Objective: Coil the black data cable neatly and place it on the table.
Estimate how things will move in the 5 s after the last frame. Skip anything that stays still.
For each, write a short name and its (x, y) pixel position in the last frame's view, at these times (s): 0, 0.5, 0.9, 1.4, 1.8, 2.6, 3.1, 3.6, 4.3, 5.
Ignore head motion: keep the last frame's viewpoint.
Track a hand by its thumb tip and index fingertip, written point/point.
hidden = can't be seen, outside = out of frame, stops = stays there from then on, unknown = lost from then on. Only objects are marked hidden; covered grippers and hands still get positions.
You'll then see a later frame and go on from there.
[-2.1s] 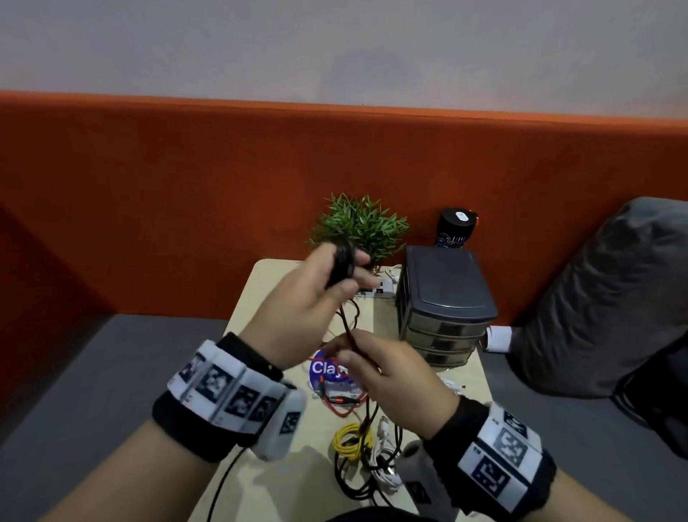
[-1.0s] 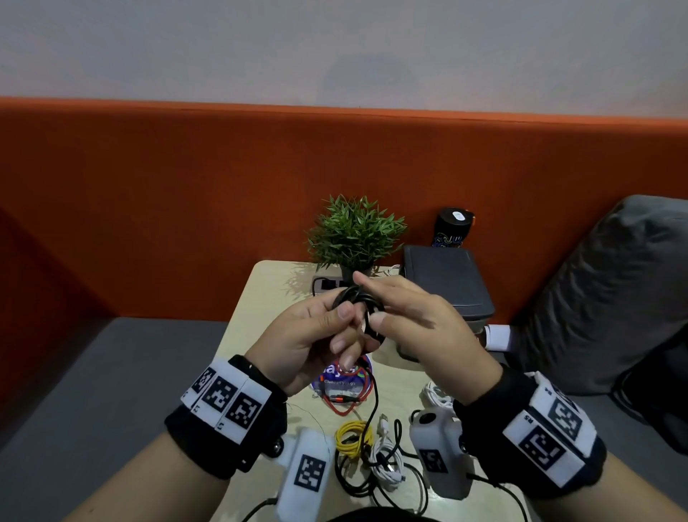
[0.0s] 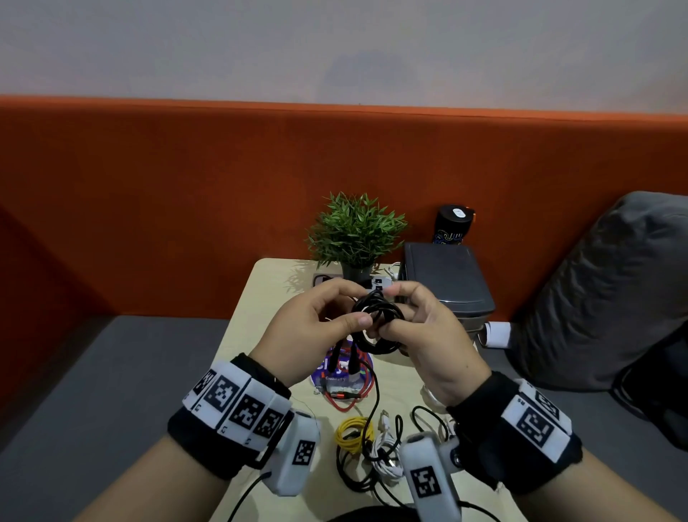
thin black data cable: (374, 321) (375, 328) (370, 320) (371, 323) (370, 322) (382, 297) (380, 292) (379, 292) (378, 307) (376, 315)
left hand: (373, 318)/(374, 298) (370, 317)/(379, 302) (360, 306)/(367, 295) (370, 308)/(379, 296) (363, 305)/(373, 293) (371, 289)/(373, 277) (362, 277)/(370, 272) (362, 278)/(367, 272) (360, 291)/(373, 281) (358, 307)/(372, 281)
right hand: (369, 328)/(378, 297) (363, 339)/(362, 301) (371, 326)/(366, 320) (397, 329)/(393, 337) (390, 344)/(395, 329) (385, 310)/(387, 293) (385, 307)/(407, 281) (383, 301)/(403, 271) (375, 319)/(375, 288) (394, 307)/(391, 293)

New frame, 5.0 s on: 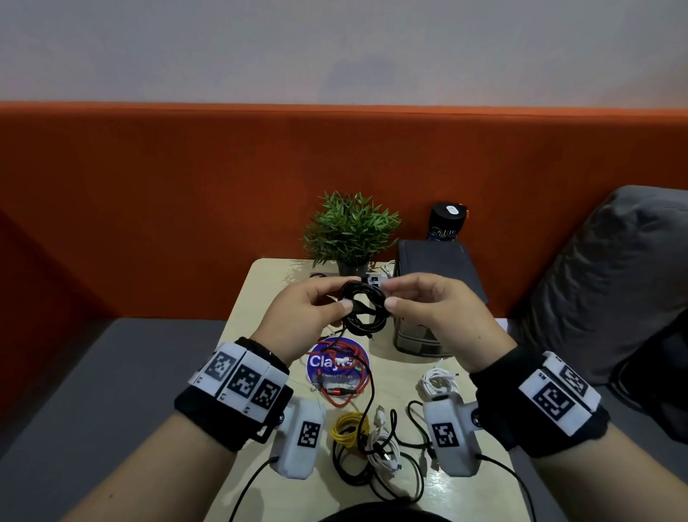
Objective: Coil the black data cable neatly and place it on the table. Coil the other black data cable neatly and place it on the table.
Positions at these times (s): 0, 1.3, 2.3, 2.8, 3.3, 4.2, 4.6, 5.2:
thin black data cable: (363, 308) (397, 376) stops
long black data cable: (371, 382) (371, 382) (345, 318) (351, 320) (357, 330) (342, 328) (356, 321) (352, 309)
left hand: (349, 301)/(361, 276) (328, 387)/(337, 381) (325, 365)/(343, 343) (341, 369)/(341, 378) (331, 321)/(339, 315) (360, 382)/(356, 349) (318, 361)/(328, 363) (299, 324)/(293, 277)
right hand: (383, 301)/(381, 287) (403, 375)/(408, 382) (361, 345)/(355, 343) (391, 298)/(379, 286) (359, 360)/(352, 378) (370, 334)/(355, 314) (424, 293)/(416, 278) (435, 303)/(435, 271)

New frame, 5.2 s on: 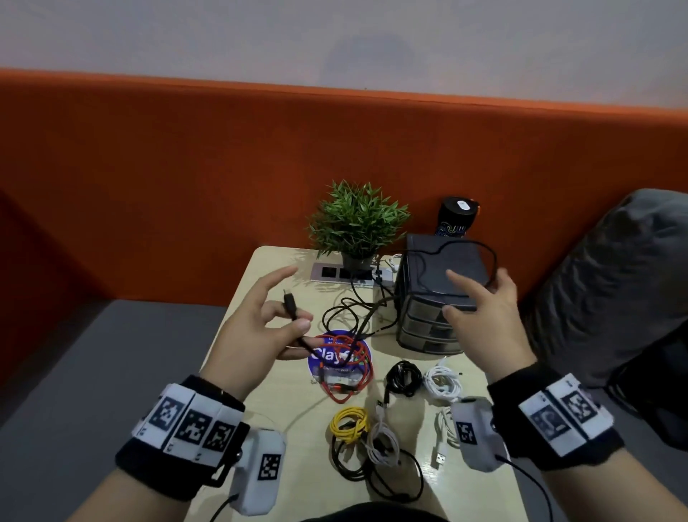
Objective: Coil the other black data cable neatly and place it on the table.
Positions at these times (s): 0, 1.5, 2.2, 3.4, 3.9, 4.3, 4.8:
long black data cable: (365, 307) (404, 292) (387, 280) (351, 279) (357, 300) (337, 266) (348, 310)
left hand: (307, 319)/(302, 269) (352, 278)/(376, 277) (375, 281)/(413, 297) (360, 248)/(393, 244) (352, 280)/(357, 309) (350, 242)/(380, 233) (335, 273)/(352, 302)
right hand: (447, 302)/(447, 269) (349, 332)/(329, 306) (404, 246)/(388, 234) (357, 274)/(333, 264) (361, 302)/(367, 302) (349, 260)/(330, 264) (343, 302)/(349, 314)

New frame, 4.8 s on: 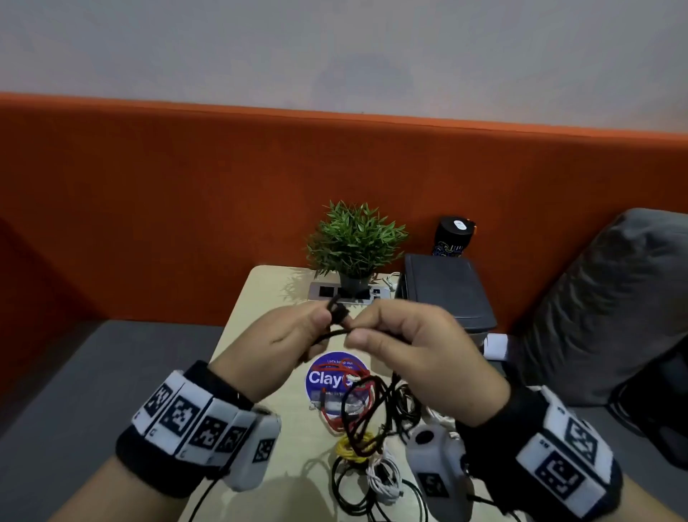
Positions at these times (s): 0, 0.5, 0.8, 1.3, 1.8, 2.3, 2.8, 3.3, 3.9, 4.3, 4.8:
long black data cable: (349, 339) (301, 282) (336, 314) (366, 338) (318, 293) (301, 279) (261, 257) (332, 289) (311, 283) (317, 277) (290, 295)
left hand: (337, 306)/(354, 334) (312, 264)/(341, 239) (350, 319)/(373, 274) (340, 319)/(329, 304) (302, 304)/(276, 325) (275, 294)/(255, 320) (270, 266)/(268, 294) (337, 296)/(321, 329) (291, 266)/(283, 302) (251, 295)/(240, 319) (295, 283)/(279, 313)
right hand: (346, 335)/(351, 347) (314, 351)/(294, 343) (326, 404)/(310, 368) (409, 305)/(363, 341) (477, 266)/(469, 248) (454, 295)/(485, 250) (390, 328)/(391, 271) (355, 314)/(342, 251) (385, 307)/(373, 301) (583, 230)/(587, 228) (481, 289)/(505, 306)

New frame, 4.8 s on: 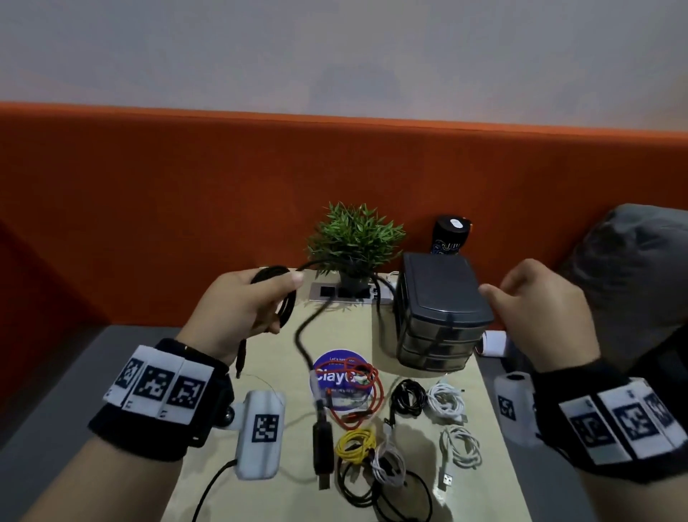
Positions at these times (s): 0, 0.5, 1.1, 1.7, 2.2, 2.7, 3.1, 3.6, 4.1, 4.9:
long black data cable: (296, 291) (321, 297) (302, 276) (299, 267) (352, 305) (308, 256) (322, 302) (271, 264) (314, 317) (317, 275)
left hand: (300, 278)/(286, 306) (336, 274)/(305, 312) (294, 256)/(312, 252) (319, 274)/(325, 276) (351, 298)/(352, 336) (328, 261)/(337, 264) (354, 341)/(337, 314) (281, 263)/(263, 257) (315, 302)/(300, 334) (339, 282)/(341, 270)
right hand: (477, 282)/(501, 298) (374, 296)/(362, 265) (317, 352)/(293, 335) (342, 321)/(333, 341) (376, 259)/(369, 261) (313, 369)/(310, 377) (391, 338)/(386, 338) (423, 336)/(411, 336) (480, 276)/(462, 262) (381, 346)/(383, 345)

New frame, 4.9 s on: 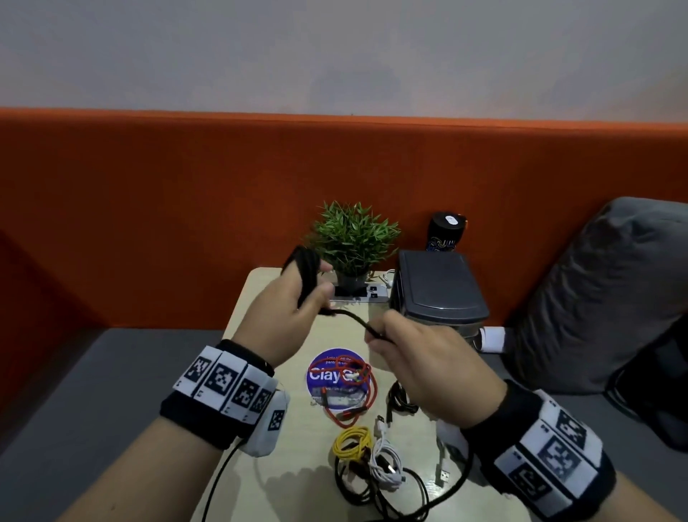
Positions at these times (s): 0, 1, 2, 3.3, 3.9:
long black data cable: (306, 274) (348, 316) (248, 248) (303, 257) (356, 338)
left hand: (330, 281)/(331, 269) (348, 303)/(333, 334) (251, 226)/(253, 255) (322, 265)/(327, 267) (370, 328)/(359, 361)
right hand: (370, 343)/(373, 343) (363, 289)/(338, 256) (444, 262)/(435, 234) (345, 327)/(331, 339) (373, 302)/(364, 299)

